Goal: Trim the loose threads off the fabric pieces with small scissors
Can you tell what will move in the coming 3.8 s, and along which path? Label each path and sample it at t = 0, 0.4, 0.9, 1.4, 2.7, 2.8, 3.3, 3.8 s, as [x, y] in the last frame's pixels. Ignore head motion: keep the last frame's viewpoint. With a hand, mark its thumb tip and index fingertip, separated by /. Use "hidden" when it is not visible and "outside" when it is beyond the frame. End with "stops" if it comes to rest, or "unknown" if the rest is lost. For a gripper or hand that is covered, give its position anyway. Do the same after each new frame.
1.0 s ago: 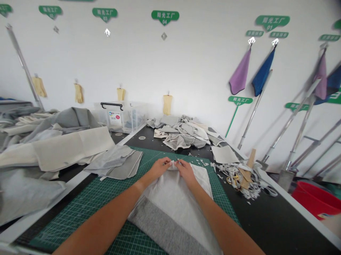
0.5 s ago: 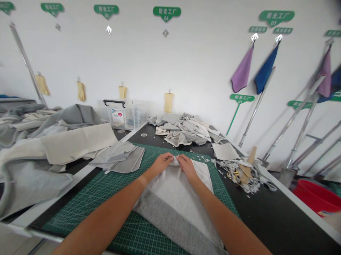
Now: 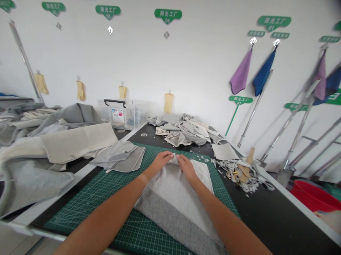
small thread scissors: hidden hidden hidden hidden [200, 164] [200, 164] [186, 169] [191, 164]
left hand: [173, 156]/[175, 157] [174, 158]/[176, 159] [174, 159]/[175, 160] [174, 159]/[175, 160] [158, 153]/[162, 149] [167, 156]/[170, 155] [177, 165]/[182, 158] [180, 163]/[180, 163]
right hand: [179, 157]/[179, 164] [177, 158]/[179, 165] [177, 159]/[179, 165] [177, 158]/[179, 165] [198, 165]/[200, 165] [197, 165]/[198, 166] [183, 169]/[182, 170] [187, 164]/[187, 163]

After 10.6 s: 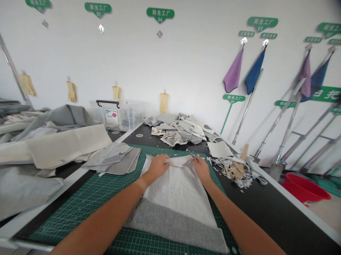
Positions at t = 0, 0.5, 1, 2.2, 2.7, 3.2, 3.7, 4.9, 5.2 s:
light gray fabric piece: [173, 197] [178, 191] [177, 191] [177, 190] [181, 193] [183, 204] stops
small thread scissors: [194, 158] [205, 157] [204, 157] [198, 162] [212, 169] hidden hidden [167, 163] [168, 165]
left hand: [170, 163]/[170, 159] [156, 154]/[156, 156] [154, 155]/[154, 153] [151, 219]/[159, 226] [146, 200]/[149, 211] [136, 187]/[140, 196] [134, 176]/[131, 176] [161, 162]/[163, 163] [161, 163]/[162, 164]
right hand: [192, 159]/[192, 162] [203, 157]/[202, 160] [202, 158]/[202, 157] [198, 163]/[198, 162] [214, 173]/[213, 175] unknown

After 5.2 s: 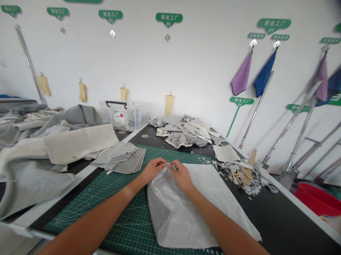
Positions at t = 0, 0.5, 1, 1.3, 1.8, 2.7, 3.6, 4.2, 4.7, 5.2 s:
light gray fabric piece: [191, 207] [190, 207] [190, 207] [190, 208] [190, 207] [190, 207] [193, 194] [204, 159] [197, 173] [191, 187]
small thread scissors: [174, 166] [174, 166] [172, 166] [171, 166] [172, 167] [173, 167] [198, 140] [256, 106] [244, 125] [235, 141]
left hand: [167, 164]/[168, 166] [166, 162]/[167, 163] [166, 163]/[168, 164] [166, 163]/[168, 164] [166, 164]/[168, 165] [166, 164]/[168, 164] [165, 173]/[163, 176] [158, 137]/[159, 144] unknown
right hand: [171, 165]/[170, 167] [170, 165]/[170, 165] [170, 165]/[169, 168] [169, 165]/[170, 169] [169, 166]/[170, 169] [169, 166]/[169, 167] [193, 140]/[193, 143] [241, 107]/[247, 110] unknown

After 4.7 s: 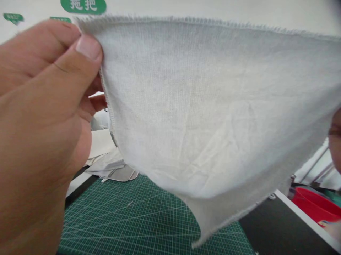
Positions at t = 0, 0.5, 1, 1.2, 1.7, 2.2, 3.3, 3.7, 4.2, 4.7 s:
light gray fabric piece: [194, 180] [188, 195] [178, 208] [177, 211] [174, 222] [174, 225] stops
small thread scissors: [239, 132] [230, 147] [200, 165] [185, 164] [181, 173] hidden hidden [179, 174] stops

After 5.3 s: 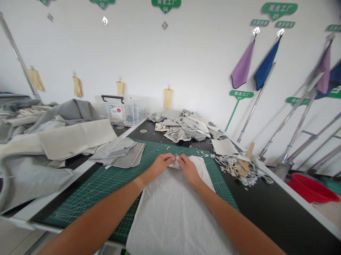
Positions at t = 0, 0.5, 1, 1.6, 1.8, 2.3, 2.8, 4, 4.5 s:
light gray fabric piece: [175, 206] [175, 206] [175, 206] [175, 206] [176, 206] [175, 205] [183, 192] [201, 160] [196, 148]
small thread scissors: [182, 161] [183, 161] [185, 160] [185, 160] [185, 160] [188, 158] hidden [298, 121] [304, 119]
left hand: [175, 159]/[176, 162] [175, 158]/[176, 161] [174, 158]/[176, 162] [176, 159]/[177, 162] [176, 160]/[177, 162] [175, 161]/[176, 162] [169, 160]/[169, 163] [148, 135]/[155, 148] [136, 114]/[136, 123]
right hand: [179, 158]/[180, 164] [177, 159]/[177, 160] [180, 159]/[179, 160] [179, 159]/[178, 159] [179, 159]/[178, 160] [183, 156]/[182, 158] unknown

